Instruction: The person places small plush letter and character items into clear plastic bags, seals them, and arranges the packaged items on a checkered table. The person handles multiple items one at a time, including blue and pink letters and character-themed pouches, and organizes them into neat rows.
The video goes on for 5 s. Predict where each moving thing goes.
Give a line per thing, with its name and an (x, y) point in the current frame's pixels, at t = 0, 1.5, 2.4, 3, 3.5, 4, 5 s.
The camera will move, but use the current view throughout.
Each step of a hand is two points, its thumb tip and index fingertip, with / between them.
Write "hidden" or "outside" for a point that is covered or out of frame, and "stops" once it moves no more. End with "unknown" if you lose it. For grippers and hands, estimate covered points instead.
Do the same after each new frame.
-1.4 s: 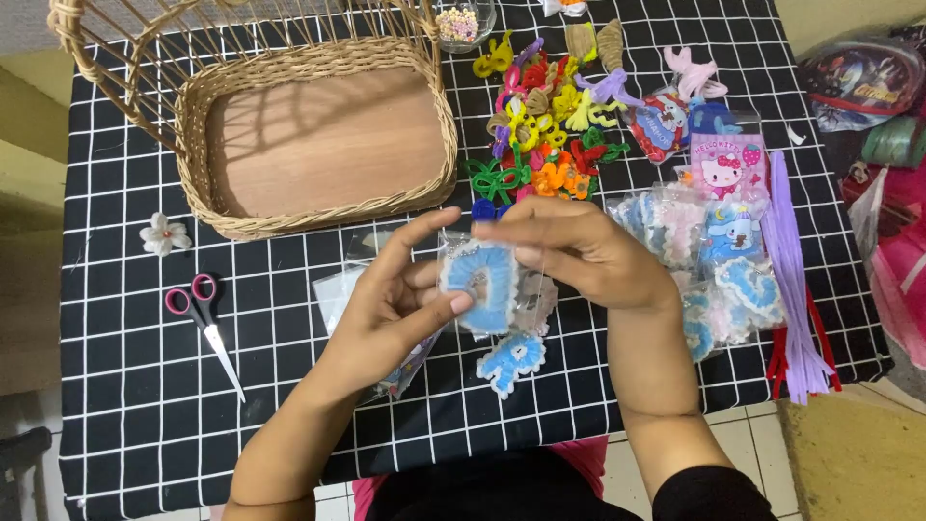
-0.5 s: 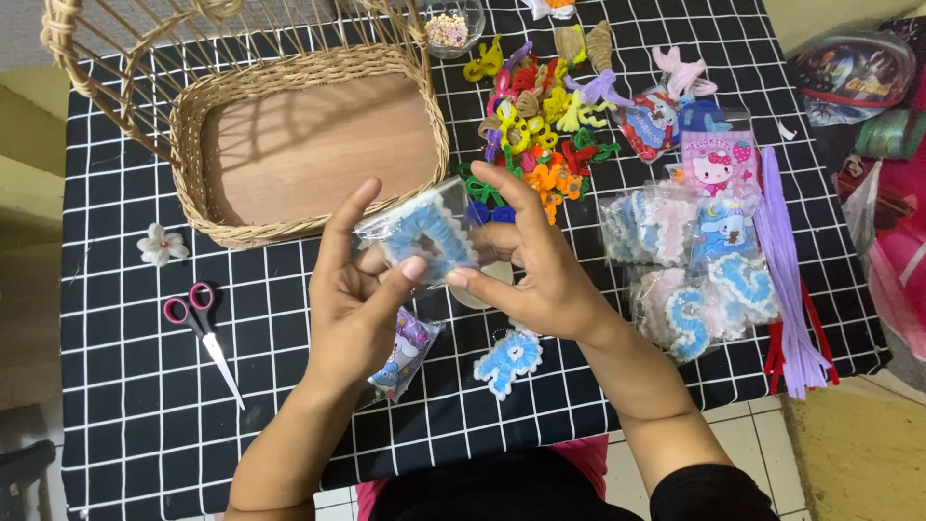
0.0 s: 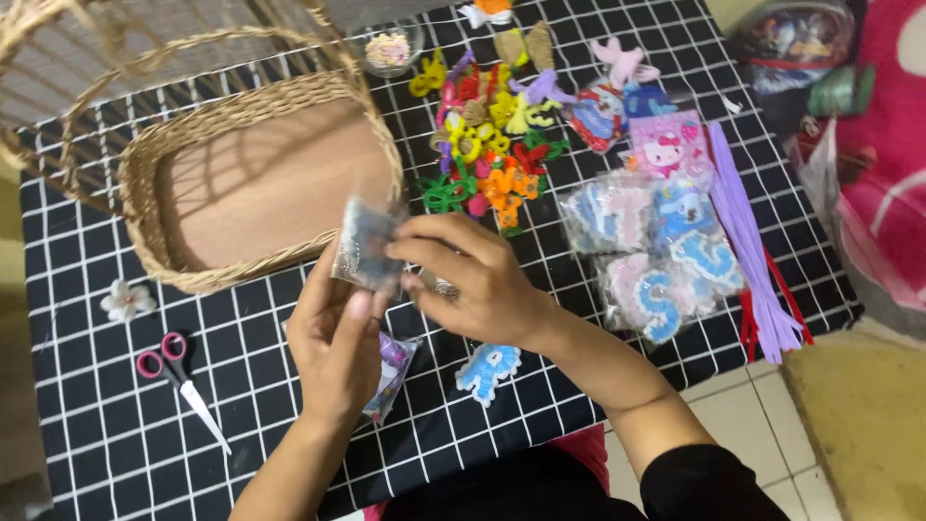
bagged blue plush letter D: (369, 246) (677, 274) (655, 274) stops
blue plush letter R: (489, 370) (489, 370) (489, 370) (486, 379) (491, 382) (503, 304) (464, 100)
clear plastic bag: hidden (337, 288) (349, 287) (349, 278) (335, 268) (345, 267) (357, 281)
left hand: (365, 296)/(345, 234) (94, 318)/(98, 283) (364, 297)/(321, 290) (333, 253)/(353, 244) (323, 241)/(331, 239) (332, 257)/(341, 261) (355, 285)/(361, 289)
right hand: (399, 274)/(387, 253) (673, 252)/(678, 217) (492, 240)/(485, 234) (484, 389)/(466, 373) (508, 382)/(487, 376) (519, 304)/(510, 260) (479, 131)/(474, 39)

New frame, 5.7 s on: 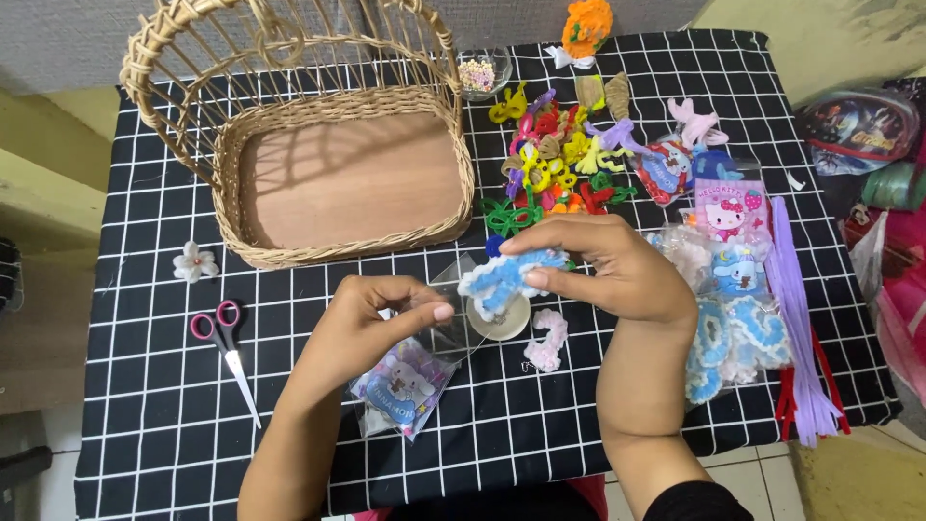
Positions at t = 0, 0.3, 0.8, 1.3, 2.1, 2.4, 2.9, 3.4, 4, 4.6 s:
blue plush letter R: (506, 279) (501, 284) (497, 295) (489, 296) (469, 302) (468, 303) (472, 295) (471, 323) (461, 264) (458, 291)
clear plastic bag: (453, 311) (457, 316) (456, 321) (457, 322) (463, 320) (463, 321) (465, 321) (466, 327) (478, 261) (478, 288)
left hand: (451, 310)/(453, 309) (457, 314)/(458, 313) (452, 323)/(460, 315) (462, 325)/(473, 298) (461, 308)/(471, 283) (468, 307)/(478, 278) (451, 288)/(471, 265) (454, 291)/(474, 251) (415, 290)/(422, 232) (430, 308)/(437, 250)
right hand: (530, 275)/(501, 251) (527, 288)/(513, 239) (520, 295)/(519, 258) (538, 280)/(512, 243) (514, 275)/(498, 283) (508, 311)/(492, 281) (502, 296)/(484, 251) (495, 291)/(482, 289) (541, 263)/(526, 239) (561, 327)/(530, 285)

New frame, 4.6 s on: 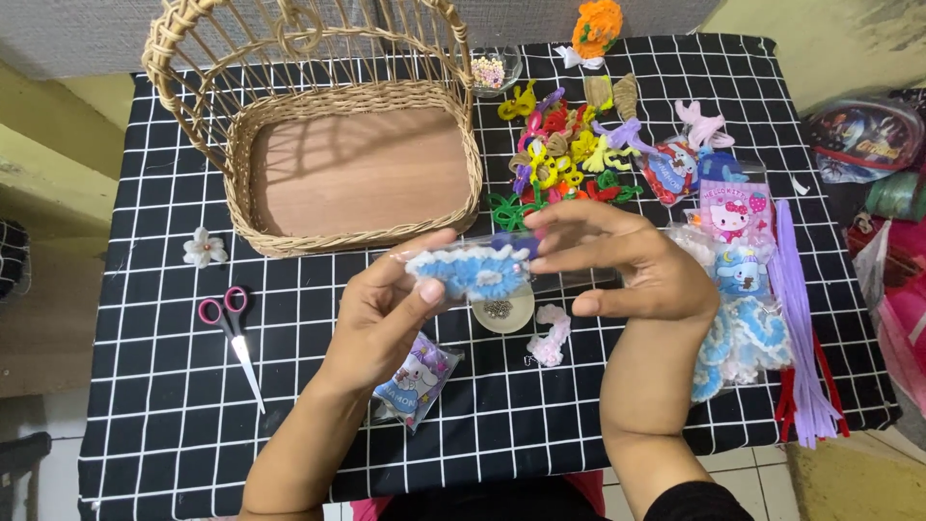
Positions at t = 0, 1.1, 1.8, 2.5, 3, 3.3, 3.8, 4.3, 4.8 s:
blue plush letter R: (469, 271) (451, 267) (486, 279) (478, 299) (480, 304) (485, 307) (484, 281) stops
clear plastic bag: (489, 268) (504, 256) (484, 262) (480, 283) (480, 285) (486, 301) (484, 280) stops
left hand: (441, 286)/(450, 231) (428, 267)/(429, 212) (446, 265)/(485, 239) (454, 272)/(463, 253) (443, 274)/(452, 255) (435, 272)/(450, 257) (429, 282)/(419, 228) (466, 286)/(441, 212) (461, 294)/(444, 219)
right hand: (570, 307)/(540, 266) (637, 290)/(626, 202) (523, 256)/(519, 244) (505, 261)/(492, 236) (505, 260)/(492, 241) (513, 263)/(498, 259) (519, 244)/(497, 257) (529, 235)/(492, 226) (508, 293)/(492, 224)

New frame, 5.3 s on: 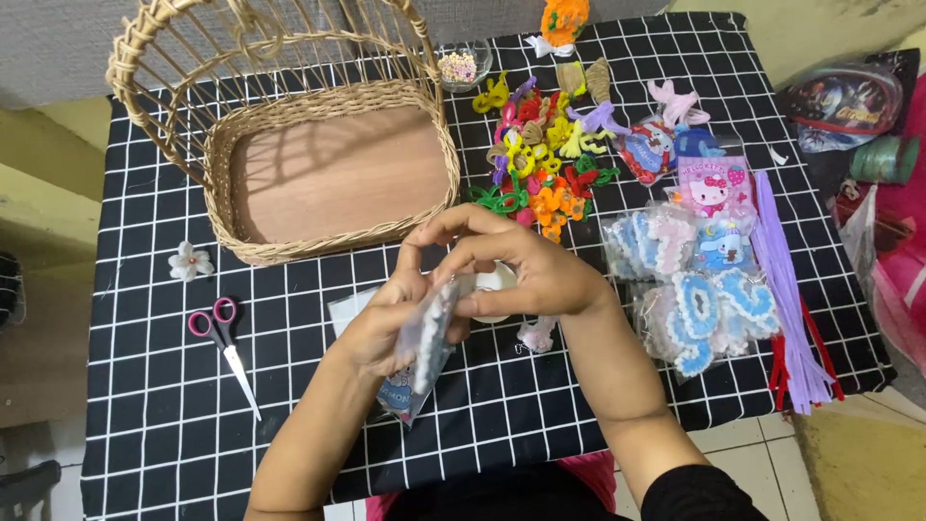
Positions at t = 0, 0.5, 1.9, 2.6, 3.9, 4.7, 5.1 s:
blue plush letter R: (433, 333) (455, 285) (792, 280) (734, 286) stops
clear plastic bag: (431, 333) (452, 283) (792, 280) (734, 286) stops
pink plush letter: (538, 333) (538, 333) (538, 333) (538, 333) (537, 320) (541, 315) (558, 294)
clear plastic bag: hidden hidden (361, 328) (361, 328) (361, 328) (363, 326) (343, 292)
left hand: (439, 309)/(437, 237) (394, 251)/(431, 232) (331, 238)/(325, 204) (296, 238)/(290, 208) (102, 287)/(91, 287) (360, 334)/(366, 308) (317, 283)/(290, 245)
right hand: (455, 314)/(435, 288) (465, 274)/(468, 258) (806, 282)/(827, 242) (754, 283)/(758, 253) (532, 338)/(530, 289) (526, 330)/(524, 286) (537, 305)/(553, 265)

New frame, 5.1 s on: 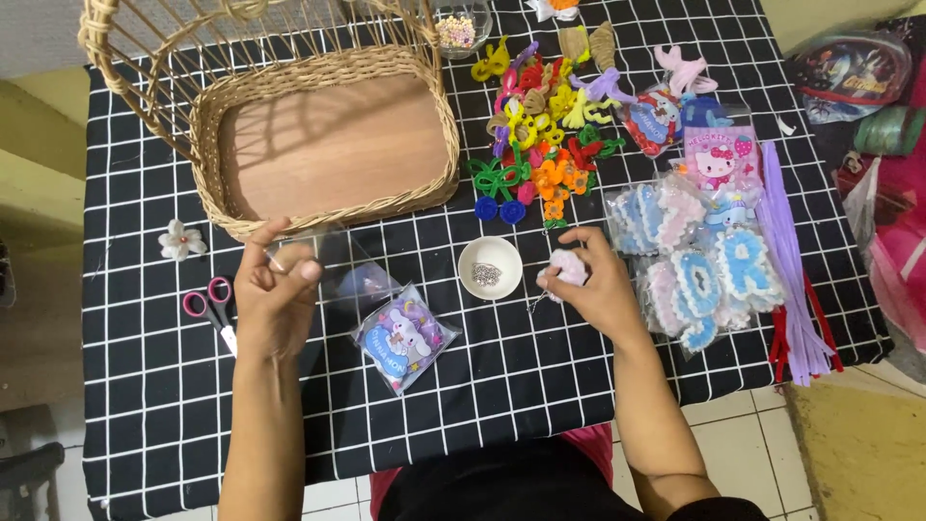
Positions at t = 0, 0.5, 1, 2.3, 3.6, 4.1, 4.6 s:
pink plush letter: (563, 274) (581, 198) (708, 83) (556, 189) (510, 214) (506, 234) (491, 272)
clear plastic bag: (344, 275) (399, 233) (426, 235) (478, 279) (504, 231) (503, 252) (491, 271)
left hand: (316, 265)/(287, 226) (337, 178)/(341, 157) (426, 204)/(390, 150) (478, 254)/(497, 205) (490, 242)/(494, 181) (501, 255)/(508, 200) (505, 247)/(511, 188)
right hand: (540, 285)/(557, 244) (591, 191)/(583, 175) (682, 132)/(709, 64) (589, 199)/(596, 181) (554, 210)/(550, 175) (539, 220)/(529, 215) (540, 260)/(510, 245)

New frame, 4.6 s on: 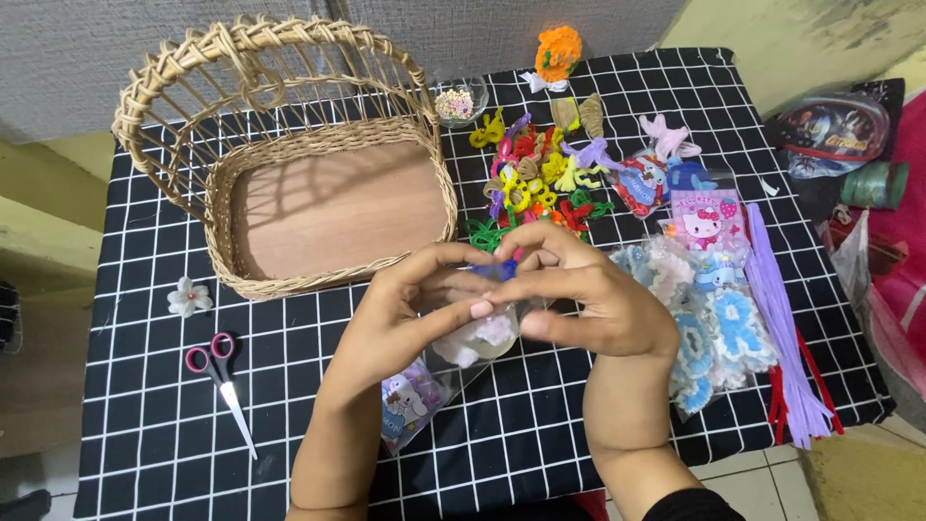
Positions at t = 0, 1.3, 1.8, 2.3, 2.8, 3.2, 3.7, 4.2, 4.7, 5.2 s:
pink plush letter: (475, 333) (488, 267) (481, 268) (462, 267) (446, 263) (471, 241) (510, 278) (498, 279) (500, 276) (492, 270)
clear plastic bag: (466, 344) (521, 267) (517, 268) (509, 267) (495, 257) (512, 216) (505, 238) (498, 232) (501, 236) (492, 244)
left hand: (489, 308)/(495, 252) (442, 271)/(433, 227) (454, 275)/(447, 228) (465, 277)/(455, 227) (450, 273)/(428, 217) (468, 267)/(464, 229) (470, 253)/(453, 221) (457, 253)/(467, 244) (476, 273)/(478, 245) (467, 272)/(480, 252)
right hand: (521, 322)/(494, 306) (568, 320)/(546, 279) (565, 330)/(537, 285) (555, 329)/(529, 279) (574, 312)/(565, 250) (546, 224)/(588, 151) (534, 226)/(535, 188) (524, 232)/(511, 225) (520, 265)/(520, 237) (517, 268)/(506, 240)

